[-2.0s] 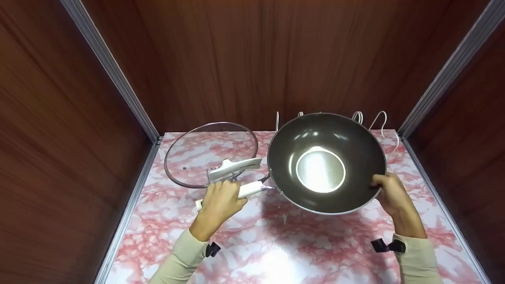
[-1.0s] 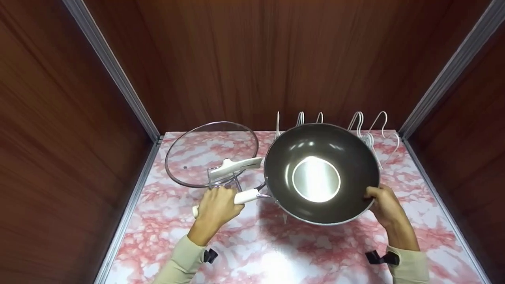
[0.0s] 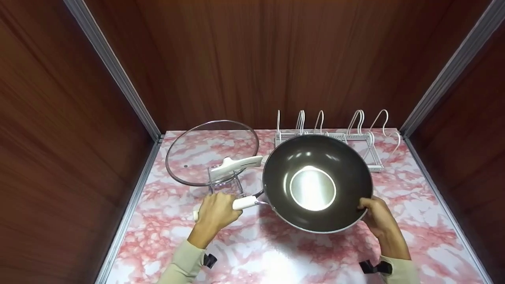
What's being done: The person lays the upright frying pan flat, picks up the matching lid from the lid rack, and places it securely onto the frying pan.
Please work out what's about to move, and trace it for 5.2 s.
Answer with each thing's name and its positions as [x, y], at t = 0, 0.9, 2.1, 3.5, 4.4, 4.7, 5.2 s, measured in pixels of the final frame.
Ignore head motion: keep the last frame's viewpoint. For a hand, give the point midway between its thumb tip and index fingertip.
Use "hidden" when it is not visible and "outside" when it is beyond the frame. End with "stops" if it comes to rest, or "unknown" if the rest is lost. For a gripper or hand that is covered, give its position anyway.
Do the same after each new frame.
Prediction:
dark frying pan with white handle: [315, 185] [314, 192] [312, 200] [309, 206] stops
left hand: [237, 207] [236, 212] [236, 216] stops
right hand: [361, 200] [361, 210] [354, 219] [354, 227] stops

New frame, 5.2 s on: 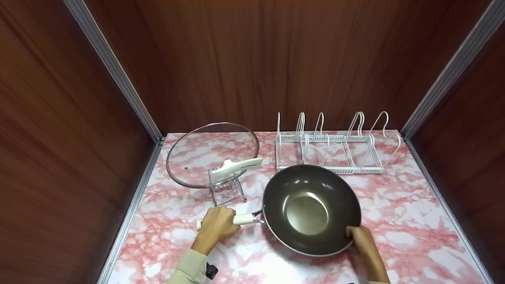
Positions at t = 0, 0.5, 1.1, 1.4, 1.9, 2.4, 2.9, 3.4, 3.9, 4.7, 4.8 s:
left hand: [237, 222] [236, 222] [239, 221] [239, 221] [240, 221] [243, 219] [242, 212] [237, 208] [234, 204] [226, 197] [224, 195]
right hand: [354, 231] [352, 230] [351, 223] [352, 222] [353, 220] [356, 218] [362, 217] [364, 215] [366, 210] [357, 197] [355, 196]

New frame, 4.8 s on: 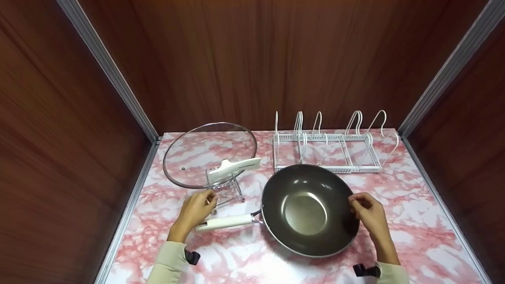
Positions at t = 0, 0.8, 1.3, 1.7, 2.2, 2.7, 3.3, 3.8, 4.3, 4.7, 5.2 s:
right hand: [353, 195] [336, 190] [327, 186] [317, 181] [309, 177] [303, 172] [294, 167] [287, 166] [278, 165] [271, 166] [265, 167]

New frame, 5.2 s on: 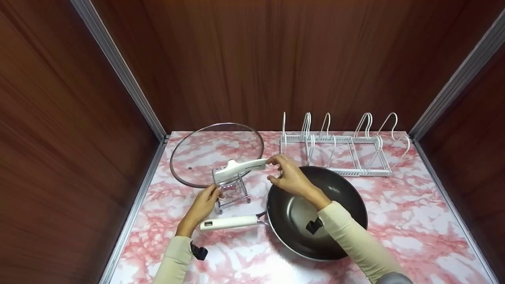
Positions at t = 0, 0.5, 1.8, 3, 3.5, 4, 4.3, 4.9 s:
right hand: [272, 168] [267, 168] [256, 165] [251, 166] stops

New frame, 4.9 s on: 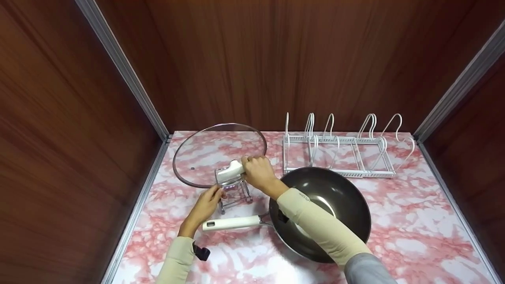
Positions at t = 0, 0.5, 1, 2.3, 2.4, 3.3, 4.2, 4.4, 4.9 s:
glass lid with white handle: [221, 156] [221, 156] [221, 156] [221, 155] [220, 155] [218, 150] [220, 147] [220, 146] [221, 143]

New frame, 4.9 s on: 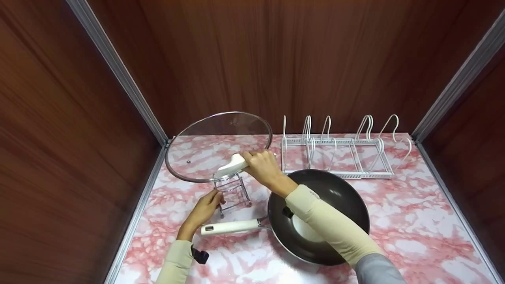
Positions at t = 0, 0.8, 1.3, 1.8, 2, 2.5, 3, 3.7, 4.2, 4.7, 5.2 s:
glass lid with white handle: [219, 147] [224, 144] [227, 144] [231, 144] [232, 145] [237, 146] [242, 147] [250, 148] [253, 150] [260, 152] [268, 155]
left hand: [226, 194] [226, 194] [226, 194] [228, 192] [228, 192] [228, 192] [227, 190] [225, 186] [227, 189] [231, 191] [238, 195]
right hand: [248, 160] [254, 157] [259, 157] [263, 158] [264, 158] [267, 160] [269, 161] [278, 163] [280, 165] [289, 169] [297, 172]

